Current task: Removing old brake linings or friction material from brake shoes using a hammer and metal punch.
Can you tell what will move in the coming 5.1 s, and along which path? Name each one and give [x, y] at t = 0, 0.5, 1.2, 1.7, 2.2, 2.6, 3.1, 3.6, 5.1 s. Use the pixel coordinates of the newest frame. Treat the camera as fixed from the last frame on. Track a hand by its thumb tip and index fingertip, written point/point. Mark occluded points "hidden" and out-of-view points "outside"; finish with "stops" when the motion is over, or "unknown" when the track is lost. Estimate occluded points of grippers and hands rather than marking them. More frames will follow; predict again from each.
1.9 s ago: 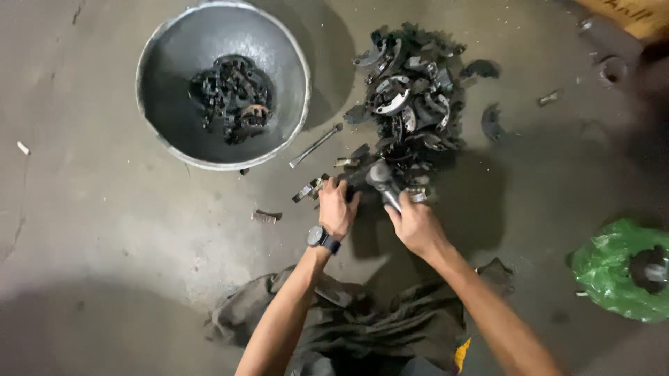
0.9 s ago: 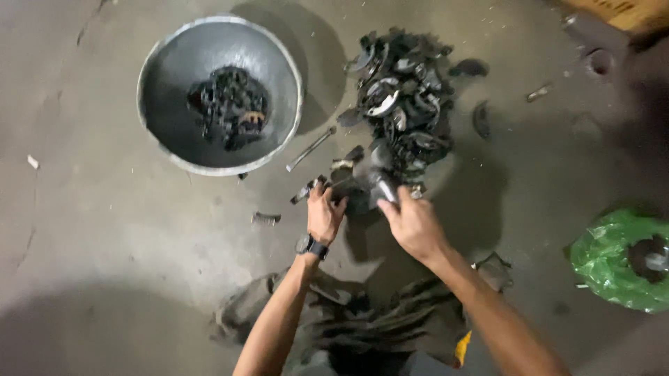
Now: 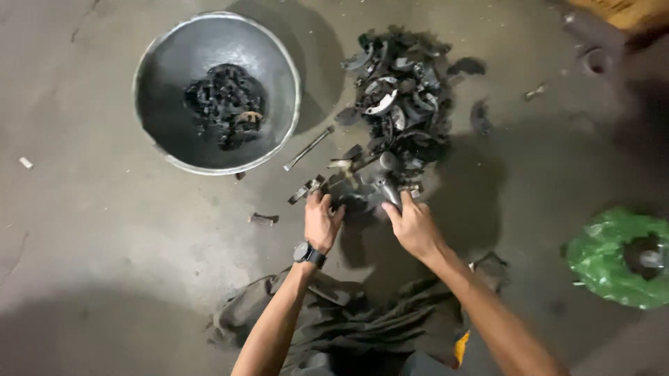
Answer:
metal hammer: [388, 185] [404, 195] [390, 196] [393, 197] [411, 188] [405, 181] [406, 176] [418, 188] [424, 199]
silver-sided brake shoe: [380, 103] [380, 103] [380, 103] [386, 109] [361, 190] stops
left hand: [344, 205]/[333, 203] [336, 208]/[330, 199] [369, 133]/[365, 125] [381, 125]/[371, 115] [354, 199]/[351, 190] [355, 202]/[345, 193] [356, 205]/[344, 199] [356, 208]/[344, 202] [350, 204]/[336, 203]
right hand: [389, 208]/[397, 207] [398, 218]/[403, 226] [383, 215]/[396, 212] [385, 211]/[393, 207] [404, 208]/[409, 218] [400, 206]/[415, 196] [398, 206]/[423, 196] [403, 205]/[418, 197] [399, 208]/[413, 204]

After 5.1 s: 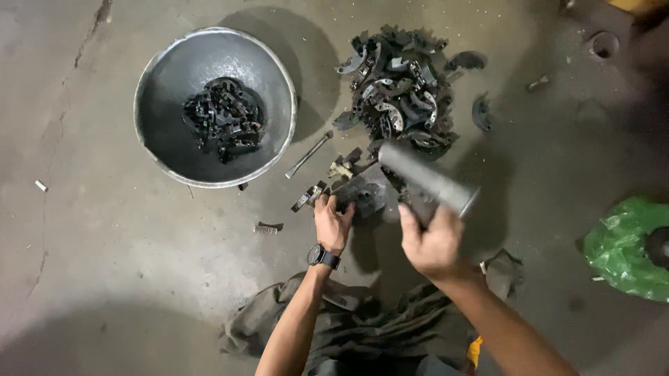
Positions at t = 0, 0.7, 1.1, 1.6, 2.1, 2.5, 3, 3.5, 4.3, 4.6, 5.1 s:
metal hammer: [423, 198] [405, 196] [413, 196] [413, 191] [405, 195] [403, 188] [404, 187] [401, 207] [389, 199] [392, 167] [403, 198]
silver-sided brake shoe: [360, 196] [359, 196] [354, 191] [354, 191] [354, 191] [355, 193] [353, 192] [283, 162] [240, 108] stops
dark grey brake shoe: [346, 120] [346, 120] [346, 120] [346, 120] [346, 120] [346, 120] [346, 120] [346, 120] [338, 128] [337, 189] [358, 197]
left hand: [352, 206]/[338, 206] [361, 223]/[354, 207] [361, 213]/[354, 198] [359, 212]/[354, 198] [359, 214]/[355, 203] [359, 216]/[355, 201] [357, 215]/[353, 201] [288, 177]/[286, 165] [336, 148]/[331, 127] [332, 183]/[337, 181] [370, 203]/[351, 195]
right hand: [398, 209]/[412, 205] [402, 218]/[412, 225] [403, 216]/[417, 217] [398, 206]/[410, 201] [391, 205]/[405, 195] [390, 199]/[407, 190] [394, 202]/[406, 193] [396, 229]/[407, 226] [384, 212]/[390, 213] [386, 187]/[397, 187] [398, 218]/[407, 221]

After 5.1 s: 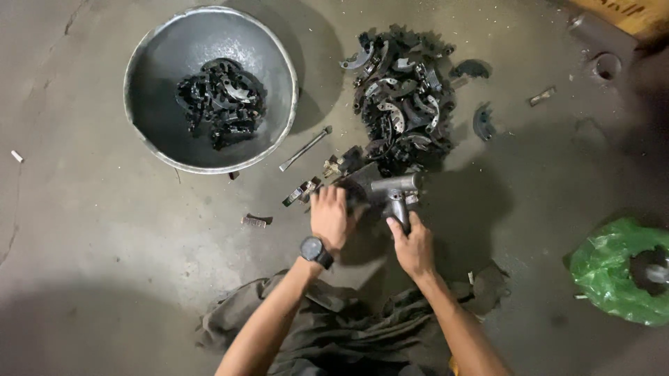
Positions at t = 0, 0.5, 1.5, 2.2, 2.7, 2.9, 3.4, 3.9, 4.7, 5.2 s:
metal hammer: [397, 200] [402, 206] [382, 197] [386, 196] [369, 181] [411, 196] [449, 212] [442, 214] [396, 232] [389, 239]
left hand: [363, 202]/[345, 192] [354, 208]/[345, 203] [353, 212]/[343, 209] [341, 202]/[333, 191] [347, 207]/[340, 201] [348, 207]/[340, 202] [343, 207]/[334, 203] [342, 207]/[334, 205] [347, 205]/[350, 183] [339, 198]/[342, 178]
right hand: [391, 219]/[399, 223] [389, 219]/[404, 211] [384, 208]/[396, 197] [386, 217]/[398, 218] [374, 206]/[390, 205] [389, 212]/[406, 207] [403, 215]/[412, 213] [405, 217]/[415, 216] [395, 251]/[403, 252] [387, 261]/[395, 262]

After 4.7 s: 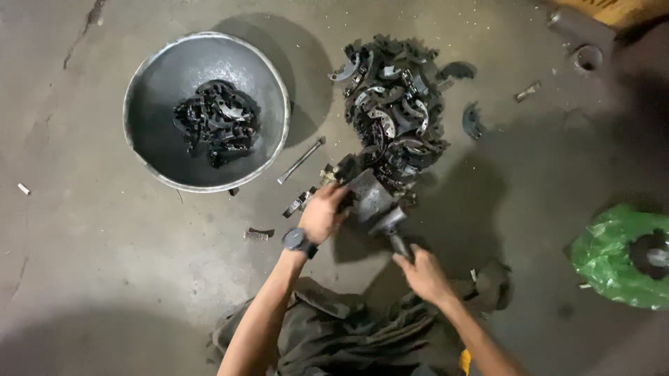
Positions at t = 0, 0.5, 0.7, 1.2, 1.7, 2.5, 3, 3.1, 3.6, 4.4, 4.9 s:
metal hammer: [394, 234] [387, 241] [393, 230] [390, 211] [387, 209] [390, 210] [409, 183] [402, 177] [424, 194] [408, 206] [412, 206]
slim metal punch: [301, 160] [301, 160] [301, 160] [305, 163] [337, 172] [352, 176] [362, 176] [363, 176] [332, 170] [357, 181] [367, 183]
dark grey brake shoe: [346, 198] [335, 200] [337, 194] [367, 197] stops
left hand: [343, 211]/[344, 189] [335, 204]/[337, 185] [326, 198]/[331, 174] [302, 173]/[301, 161] [346, 181]/[339, 173] [349, 186]/[347, 177] [346, 191]/[356, 178] [346, 193]/[360, 176] [340, 183]/[331, 176] [351, 190]/[353, 181] [357, 192]/[362, 182]
right hand: [394, 252]/[403, 253] [388, 263]/[396, 264] [394, 253]/[406, 249] [386, 236]/[402, 231] [387, 236]/[400, 230] [387, 234]/[400, 232] [409, 214]/[423, 178] [405, 208]/[415, 172] [416, 213]/[425, 203] [405, 228]/[411, 214] [409, 229]/[414, 213]

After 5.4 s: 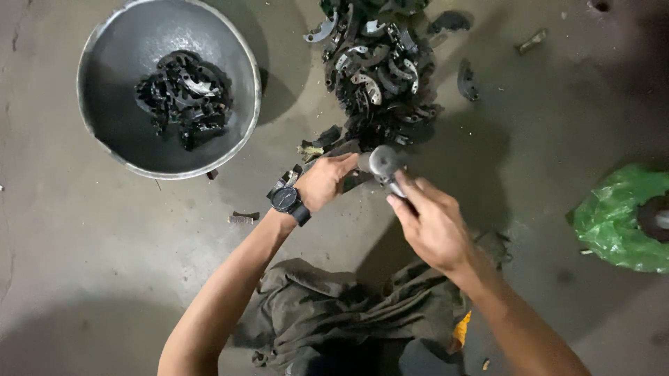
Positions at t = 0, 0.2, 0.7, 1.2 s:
metal hammer: [389, 174] [405, 183] [389, 180] [379, 169]
slim metal punch: [359, 165] [351, 164] [341, 157] [348, 161]
left hand: [342, 180]/[355, 163] [342, 173]/[346, 164] [335, 164]/[337, 156] [335, 169]/[343, 161]

